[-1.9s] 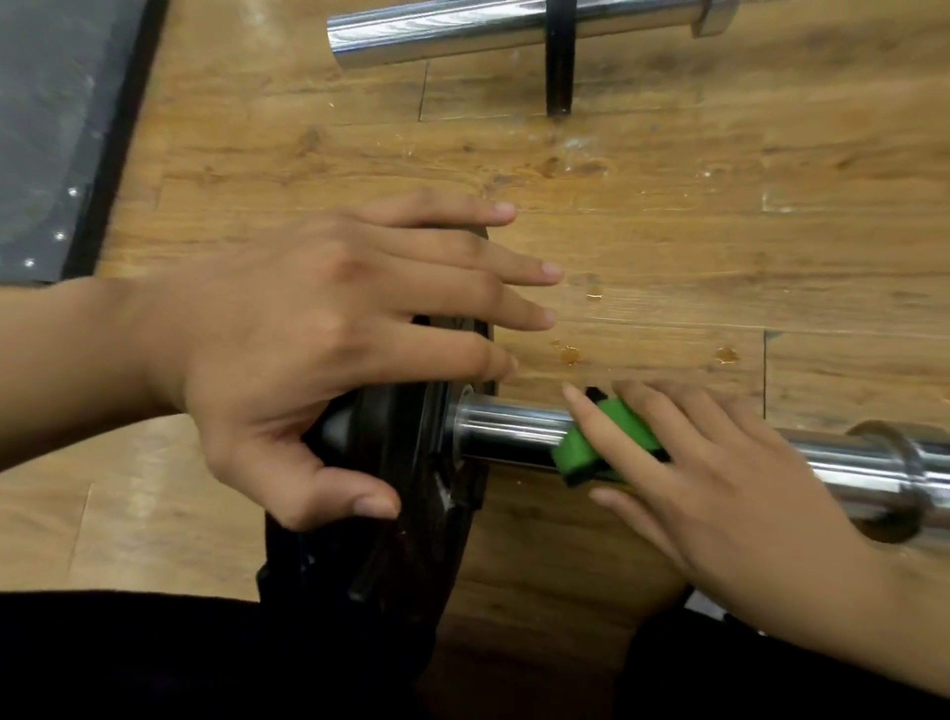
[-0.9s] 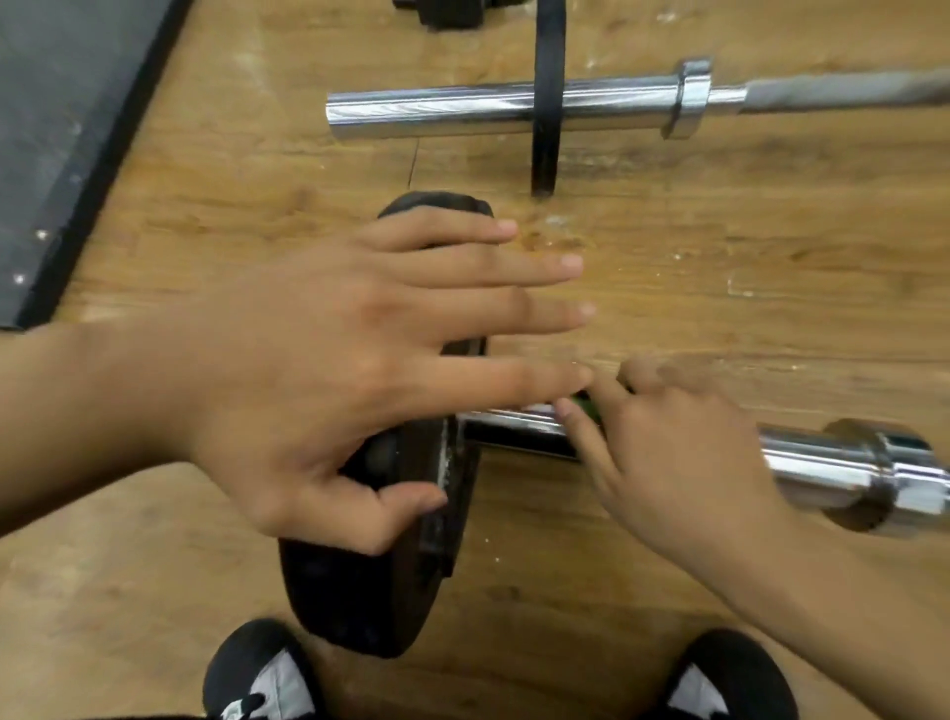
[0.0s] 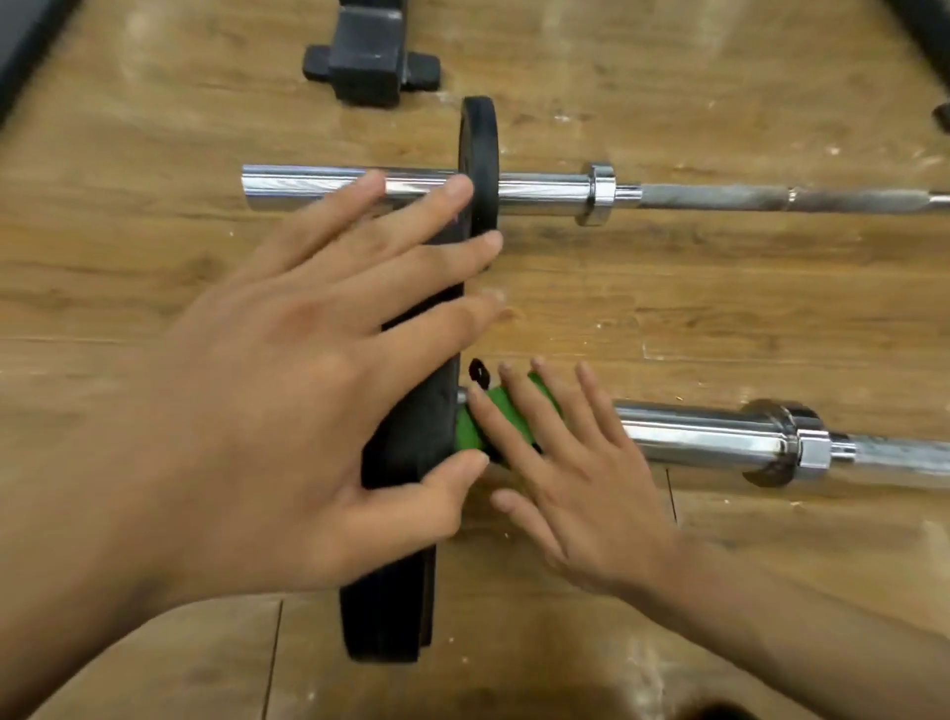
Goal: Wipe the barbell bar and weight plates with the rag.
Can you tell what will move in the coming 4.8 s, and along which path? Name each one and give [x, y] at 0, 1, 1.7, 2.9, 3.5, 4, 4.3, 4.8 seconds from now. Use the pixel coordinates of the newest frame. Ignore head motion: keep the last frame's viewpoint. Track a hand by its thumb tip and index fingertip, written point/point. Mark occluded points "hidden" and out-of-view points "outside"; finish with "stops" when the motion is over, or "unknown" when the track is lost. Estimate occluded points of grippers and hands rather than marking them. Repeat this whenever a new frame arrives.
green rag with black trim: [505, 413] [508, 318] [628, 327] [517, 295] [576, 293] [618, 307] [607, 354] [618, 447]
left hand: [470, 421]/[487, 290] [491, 352]/[453, 189] [504, 261]/[466, 113] [472, 320]/[418, 180] [546, 243]/[508, 143] [572, 390]/[528, 276] [456, 549]/[510, 395] [500, 500]/[570, 374]
right hand: [489, 476]/[487, 380] [473, 377]/[477, 293] [602, 388]/[589, 323] [488, 359]/[481, 284] [523, 340]/[555, 256] [595, 298]/[613, 269] [622, 355]/[621, 346] [644, 443]/[632, 436]

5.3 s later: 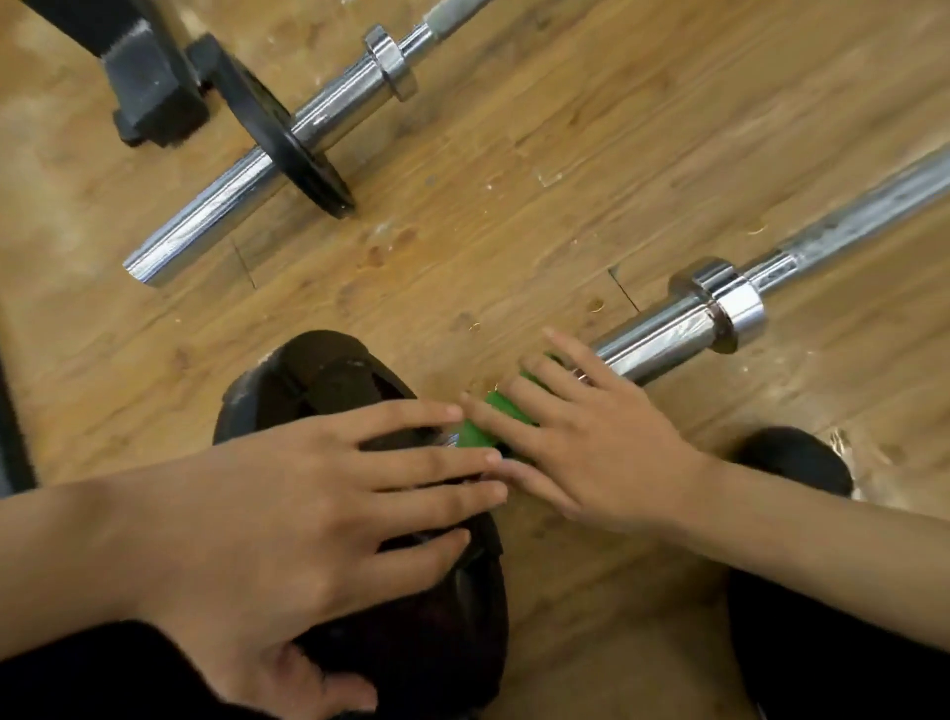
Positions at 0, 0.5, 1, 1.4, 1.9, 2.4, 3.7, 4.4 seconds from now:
green rag with black trim: [502, 416] [607, 381] [619, 348] [590, 359] [600, 374] [611, 357] [524, 180] [505, 169]
left hand: [410, 660]/[463, 515] [341, 705]/[434, 502] [349, 635]/[441, 461] [363, 662]/[454, 480] [407, 719]/[481, 527] [376, 680]/[469, 493] [338, 264]/[303, 222] [337, 254]/[297, 220]
right hand: [500, 448]/[493, 386] [602, 404]/[604, 322] [591, 374]/[639, 280] [567, 379]/[601, 329] [552, 374]/[617, 356] [585, 356]/[622, 326] [516, 195]/[536, 137] [482, 194]/[512, 144]

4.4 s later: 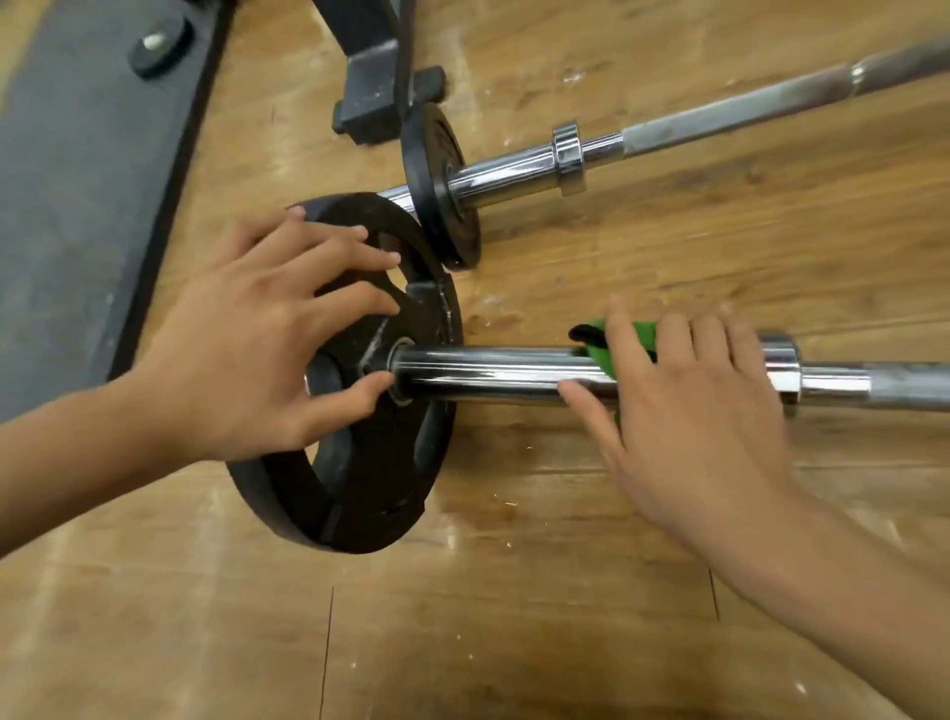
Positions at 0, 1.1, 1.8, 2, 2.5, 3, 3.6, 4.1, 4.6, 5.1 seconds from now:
green rag with black trim: [616, 344] [680, 400] [682, 363] [663, 326] [668, 328] [716, 274] [695, 361] [710, 391] [725, 463] [712, 496]
left hand: [393, 371]/[384, 309] [599, 410]/[563, 325] [598, 348]/[570, 297] [600, 326]/[564, 297] [600, 297]/[565, 259] [597, 309]/[568, 274] [633, 333]/[595, 270] [640, 354]/[596, 293] [641, 397]/[604, 333] [636, 463]/[608, 394]
right hand: [575, 364]/[640, 316] [666, 421]/[669, 352] [663, 390]/[680, 317] [652, 312]/[681, 285] [675, 281]/[687, 274] [709, 265]/[717, 278] [730, 333]/[714, 328] [732, 408]/[742, 337] [725, 484]/[743, 416] [732, 505]/[720, 450]

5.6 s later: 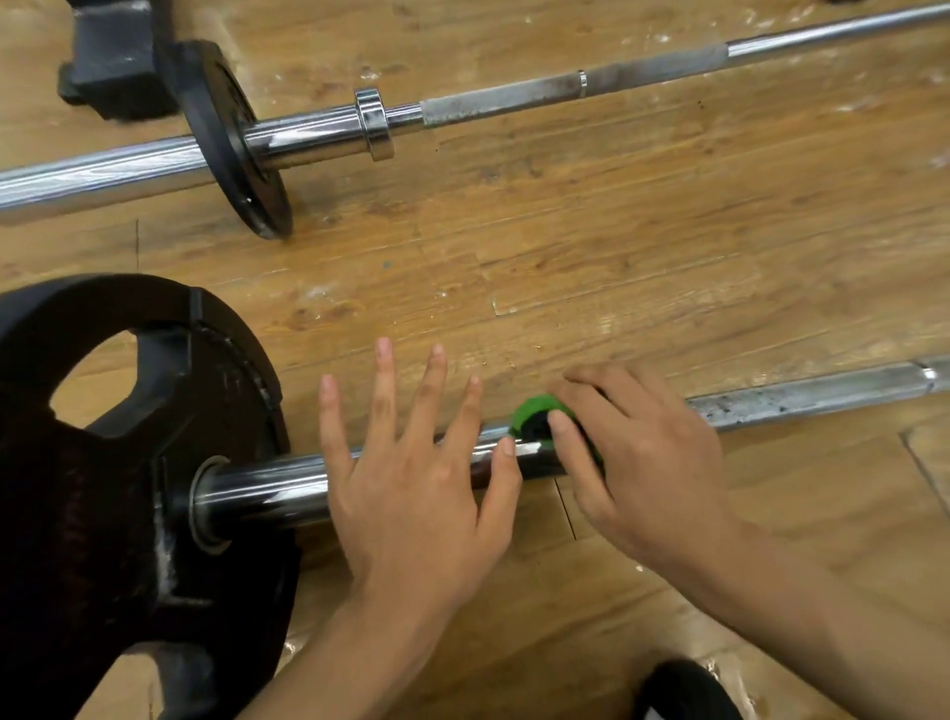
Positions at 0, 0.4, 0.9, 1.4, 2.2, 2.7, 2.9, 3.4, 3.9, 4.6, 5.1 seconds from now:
green rag with black trim: [546, 419] [552, 403] [536, 320] [533, 275] [541, 299] [564, 397] [560, 384] [541, 346] [554, 310] [536, 268] [526, 243]
left hand: [501, 426]/[467, 379] [491, 387]/[453, 352] [483, 298]/[442, 276] [478, 248]/[433, 235] [482, 297]/[436, 259] [496, 391]/[455, 338] [494, 396]/[455, 343] [493, 358]/[449, 313] [482, 312]/[440, 286] [468, 271]/[427, 269] [477, 251]/[433, 226]
right hand: [559, 404]/[551, 396] [563, 395]/[554, 369] [553, 295]/[546, 273] [554, 265]/[560, 217] [553, 292]/[533, 267] [588, 404]/[561, 358] [554, 341]/[552, 362] [549, 337]/[540, 334] [557, 290]/[534, 273] [551, 269]/[549, 228] [552, 259]/[547, 222]

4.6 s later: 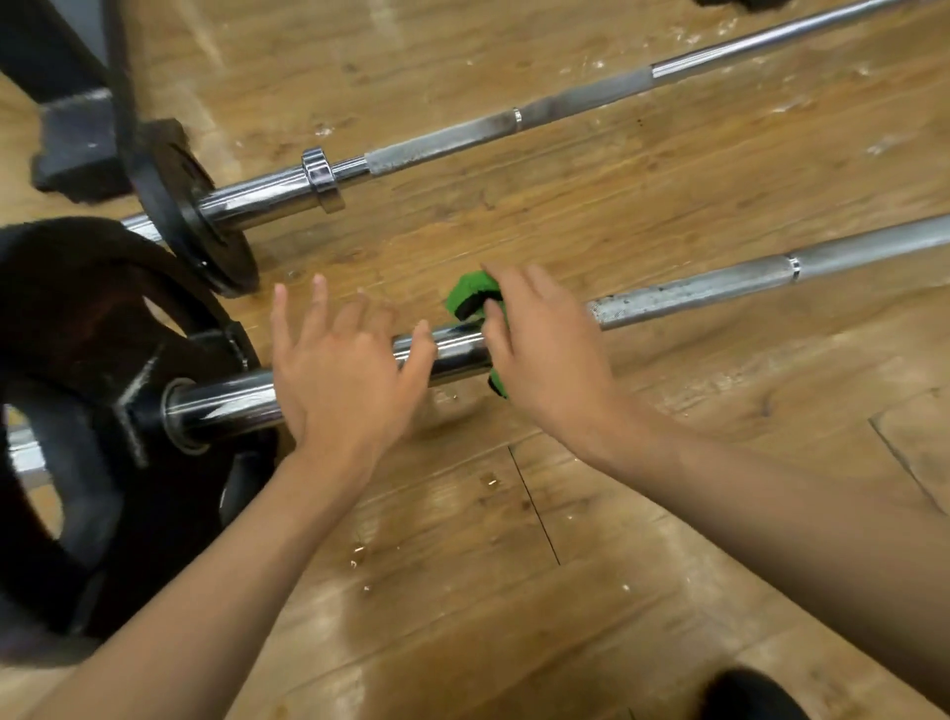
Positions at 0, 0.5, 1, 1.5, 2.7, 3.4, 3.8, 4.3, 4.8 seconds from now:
green rag with black trim: [479, 307] [466, 286] [481, 291] [535, 310] [559, 298] [625, 264] [705, 266] [627, 266] [560, 324]
left hand: [413, 320]/[381, 318] [419, 300]/[383, 277] [417, 302]/[385, 276] [485, 295]/[438, 261] [479, 285]/[429, 246] [478, 280]/[425, 233] [480, 293]/[426, 259] [486, 308]/[433, 288] [485, 320]/[431, 297]
right hand: [492, 308]/[488, 268] [492, 299]/[485, 264] [503, 292]/[499, 259] [559, 299]/[542, 271] [542, 300]/[531, 276] [652, 253]/[644, 271] [753, 245]/[742, 272] [664, 192]/[644, 213] [565, 314]/[553, 285]

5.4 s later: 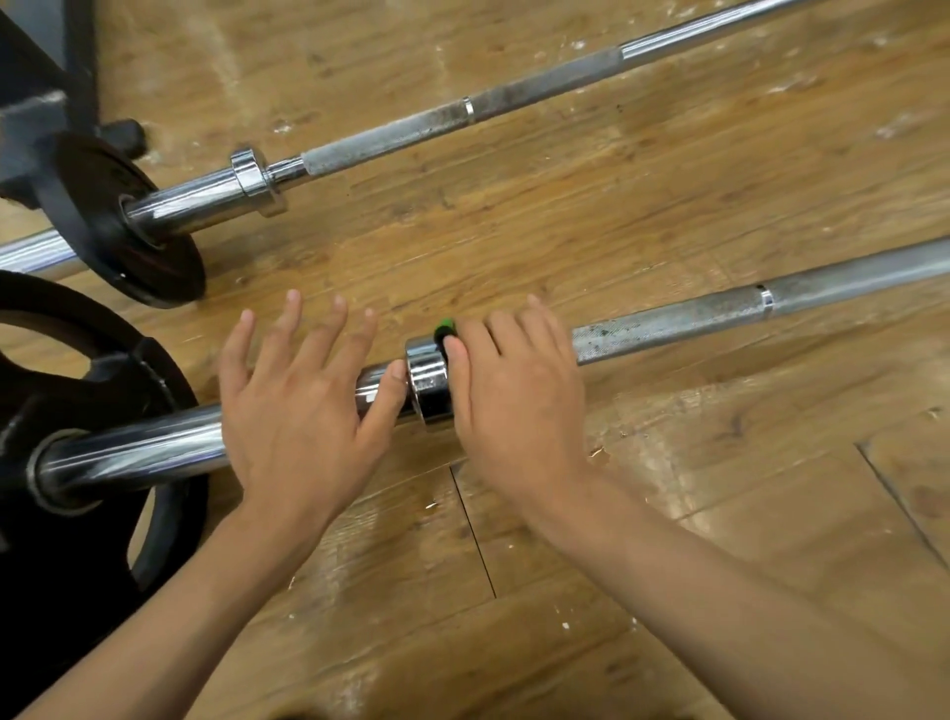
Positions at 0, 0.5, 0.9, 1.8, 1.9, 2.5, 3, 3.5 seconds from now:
green rag with black trim: [450, 334] [497, 353] [501, 366] [488, 360] [563, 352] [715, 359] [686, 385] [718, 436]
left hand: [392, 351]/[355, 310] [389, 356]/[355, 313] [389, 357]/[357, 316] [396, 375]/[363, 324] [394, 385]/[363, 335] [405, 483]/[394, 398] [470, 504]/[465, 398] [489, 581]/[470, 464]
right hand: [462, 328]/[464, 329] [470, 367]/[453, 326] [487, 368]/[465, 337] [494, 362]/[492, 353] [579, 341]/[574, 329] [707, 366]/[693, 350] [702, 382]/[680, 370] [739, 420]/[720, 423]

